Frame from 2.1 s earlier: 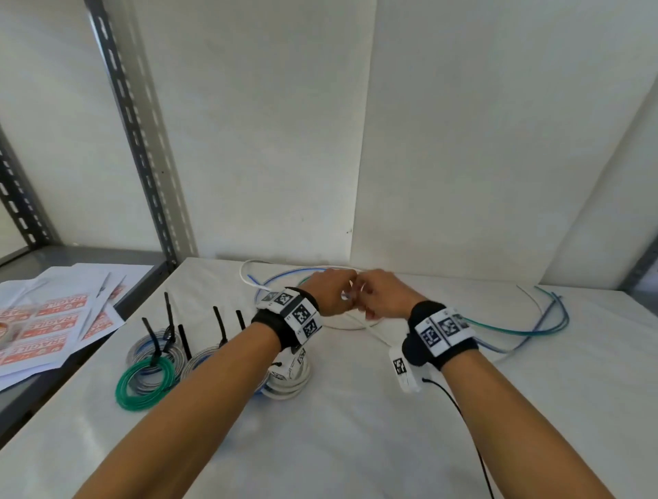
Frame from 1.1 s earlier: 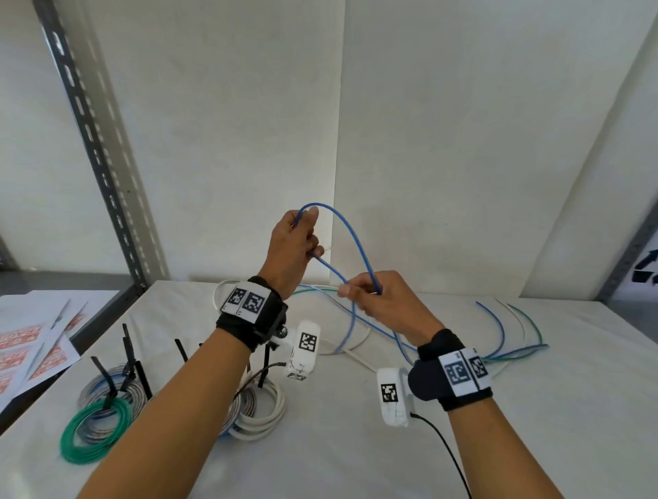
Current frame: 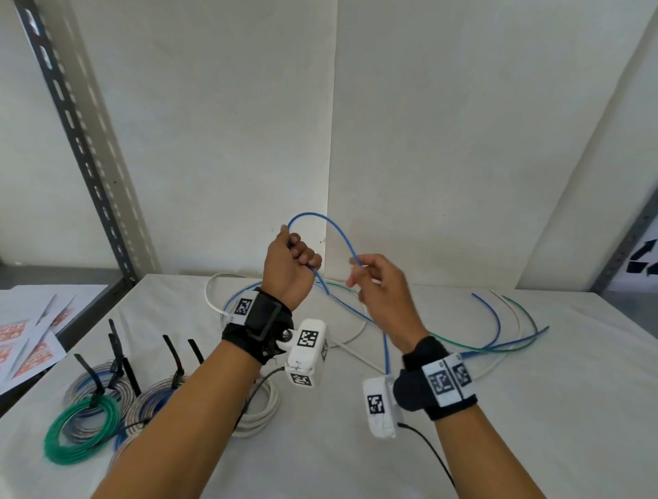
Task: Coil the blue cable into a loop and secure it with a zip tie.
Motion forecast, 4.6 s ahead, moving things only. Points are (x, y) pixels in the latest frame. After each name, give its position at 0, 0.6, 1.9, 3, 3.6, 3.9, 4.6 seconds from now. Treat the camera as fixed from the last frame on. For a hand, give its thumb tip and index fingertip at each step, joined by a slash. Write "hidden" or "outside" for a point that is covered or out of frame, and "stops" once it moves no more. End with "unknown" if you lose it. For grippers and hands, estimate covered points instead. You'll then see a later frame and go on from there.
blue cable: (334, 224) (359, 224) (339, 298) (345, 314) (343, 327) (341, 320) (334, 282)
left hand: (288, 226)/(295, 244) (304, 245)/(316, 259) (332, 284)/(332, 287) (331, 270)/(315, 298) (330, 291)/(328, 317) (332, 278)/(322, 307) (311, 253)/(310, 275)
right hand: (355, 266)/(353, 265) (356, 263)/(366, 252) (353, 285)/(356, 290) (348, 288)/(345, 287) (340, 301)/(337, 301) (339, 295)/(336, 291) (350, 274)/(345, 270)

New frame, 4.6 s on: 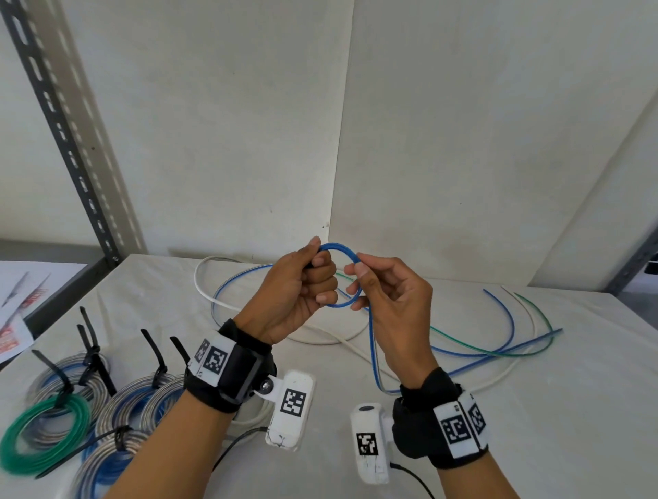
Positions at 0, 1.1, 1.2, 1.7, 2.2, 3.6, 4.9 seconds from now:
blue cable: (344, 275) (350, 307) (350, 313) (337, 270) (345, 295) (349, 289) (348, 275)
left hand: (318, 240)/(317, 266) (336, 270)/(336, 297) (339, 275)/(338, 300) (310, 245)/(312, 263) (337, 249)/(323, 281) (326, 255)/(334, 283) (318, 231)/(325, 264)
right hand: (363, 267)/(357, 261) (361, 284)/(357, 281) (361, 289)/(355, 287) (364, 268)/(365, 262) (362, 276)/(360, 267) (373, 271)/(367, 264) (371, 264)/(367, 246)

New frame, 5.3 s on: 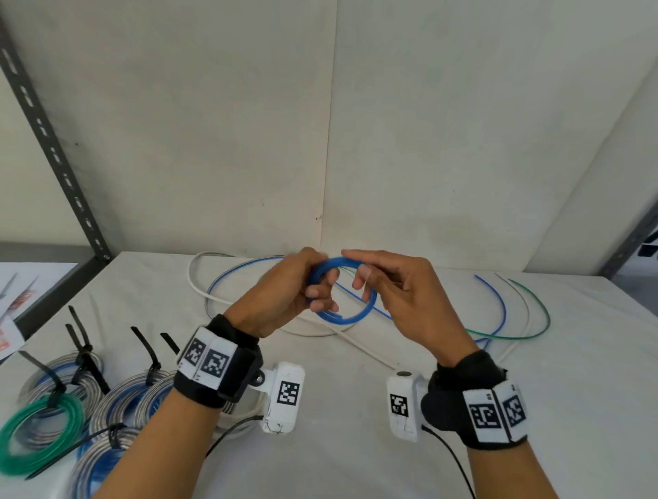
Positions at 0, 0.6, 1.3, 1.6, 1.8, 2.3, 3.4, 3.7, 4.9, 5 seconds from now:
blue cable: (343, 291) (323, 255) (317, 249) (324, 248) (336, 284) (332, 264) (329, 262) (347, 290) (338, 290) (337, 295)
left hand: (323, 253)/(330, 282) (292, 226)/(296, 250) (278, 212)/(284, 246) (286, 219)/(298, 251) (321, 238)/(324, 272) (309, 221)/(312, 257) (295, 220)/(304, 258) (338, 252)/(339, 284) (326, 236)/(336, 274) (335, 252)/(328, 288)
right hand: (367, 268)/(346, 254) (348, 256)/(354, 250) (369, 250)/(361, 245) (356, 254)/(358, 245) (361, 263)/(354, 253) (371, 251)/(366, 242) (357, 253)/(356, 240) (370, 263)/(361, 252) (358, 269)/(358, 259) (357, 271)/(353, 261)

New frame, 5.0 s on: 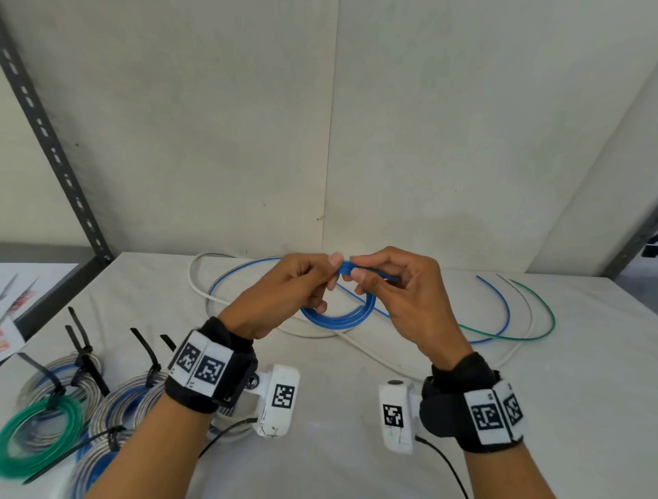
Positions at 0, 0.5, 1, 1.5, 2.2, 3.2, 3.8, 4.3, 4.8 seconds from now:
blue cable: (338, 296) (320, 261) (337, 261) (336, 292) (399, 312) (616, 388) (364, 292) (323, 296) (327, 293)
black zip tie: hidden hidden hidden hidden hidden outside (382, 265) (330, 275) (338, 269)
left hand: (337, 253)/(329, 290) (299, 218)/(303, 250) (312, 225)/(326, 257) (334, 257)/(333, 283) (406, 271)/(401, 298) (616, 339)/(614, 364) (358, 260)/(360, 277) (316, 263)/(328, 270) (329, 254)/(341, 256)
right hand: (359, 272)/(354, 261) (347, 260)/(346, 241) (358, 260)/(367, 250) (356, 281)/(363, 267) (421, 291)/(425, 285) outside (390, 243)/(389, 247) (344, 259)/(340, 261) (345, 263)/(341, 262)

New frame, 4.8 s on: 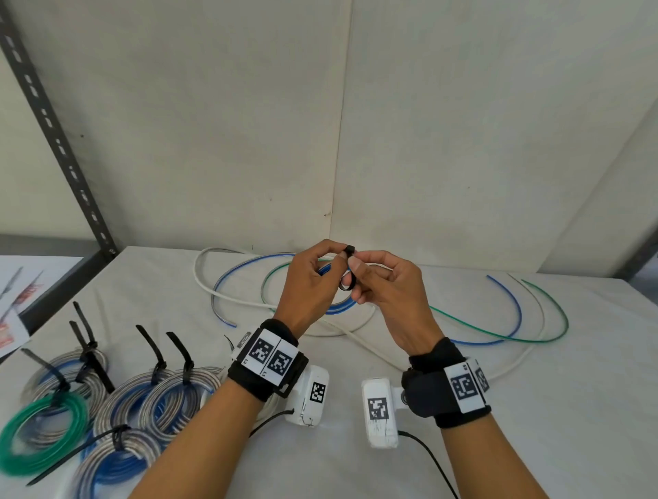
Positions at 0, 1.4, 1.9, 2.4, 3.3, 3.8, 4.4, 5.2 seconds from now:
blue cable: (337, 292) (345, 290) (347, 291) (346, 285) (377, 317) (374, 324) (377, 324) (364, 328)
black zip tie: (349, 268) (361, 266) (361, 267) (362, 267) (391, 266) (387, 268) (389, 264) (379, 266)
left hand: (340, 252)/(352, 254) (348, 252)/(356, 260) (348, 252)/(356, 261) (348, 254)/(358, 256) (374, 276)/(388, 293) (379, 267)/(390, 296) (383, 278)/(386, 307) (369, 276)/(359, 310)
right hand: (356, 261)/(352, 260) (369, 256)/(362, 254) (369, 258)/(360, 257) (367, 258)/(359, 260) (402, 236)/(399, 234) (392, 233)/(390, 237) (402, 228)/(396, 229) (393, 225)/(386, 225)

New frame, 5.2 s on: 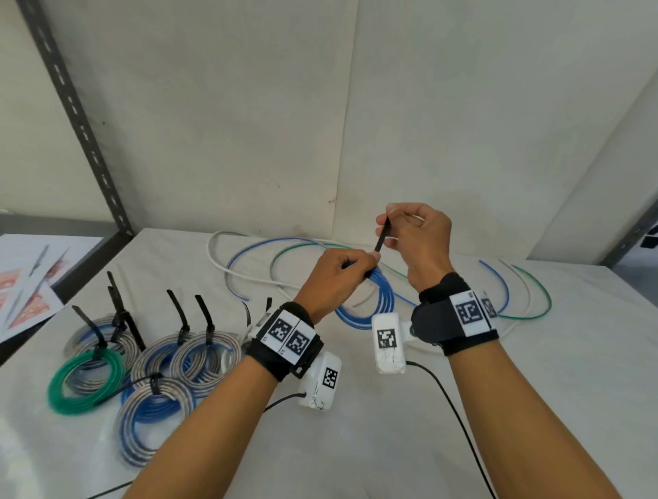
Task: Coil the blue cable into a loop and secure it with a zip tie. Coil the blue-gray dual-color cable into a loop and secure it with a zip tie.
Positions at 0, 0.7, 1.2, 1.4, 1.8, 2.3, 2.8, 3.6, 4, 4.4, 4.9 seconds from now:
blue cable: (365, 298) (244, 328) (208, 372) (213, 385) (218, 411) (311, 375) stops
black zip tie: (379, 243) (259, 247) (226, 308) (234, 320) (237, 348) (304, 334) (304, 334) (304, 334) (304, 334) (304, 334) hidden
blue-gray dual-color cable: (404, 299) (404, 299) (404, 299) (404, 299) (404, 299) (368, 282) (404, 205) (405, 194) (400, 179) (373, 162) (382, 172)
left hand: (371, 251)/(361, 281) (254, 269)/(264, 282) (212, 344)/(218, 339) (209, 356)/(215, 351) (211, 314)/(212, 312) (344, 259)/(333, 261) (391, 224)/(386, 226) (366, 197)/(352, 209) (364, 187)/(348, 208) (298, 167)/(304, 189) (323, 208)/(345, 223)
right hand: (392, 207)/(387, 207) (250, 237)/(254, 241) (234, 344)/(243, 339) (241, 356)/(248, 351) (245, 391)/(252, 375) (385, 289)/(397, 276) (424, 205)/(411, 205) (434, 206)/(503, 161) (447, 195)/(439, 187) (398, 216)/(400, 212) (392, 225)/(395, 221)

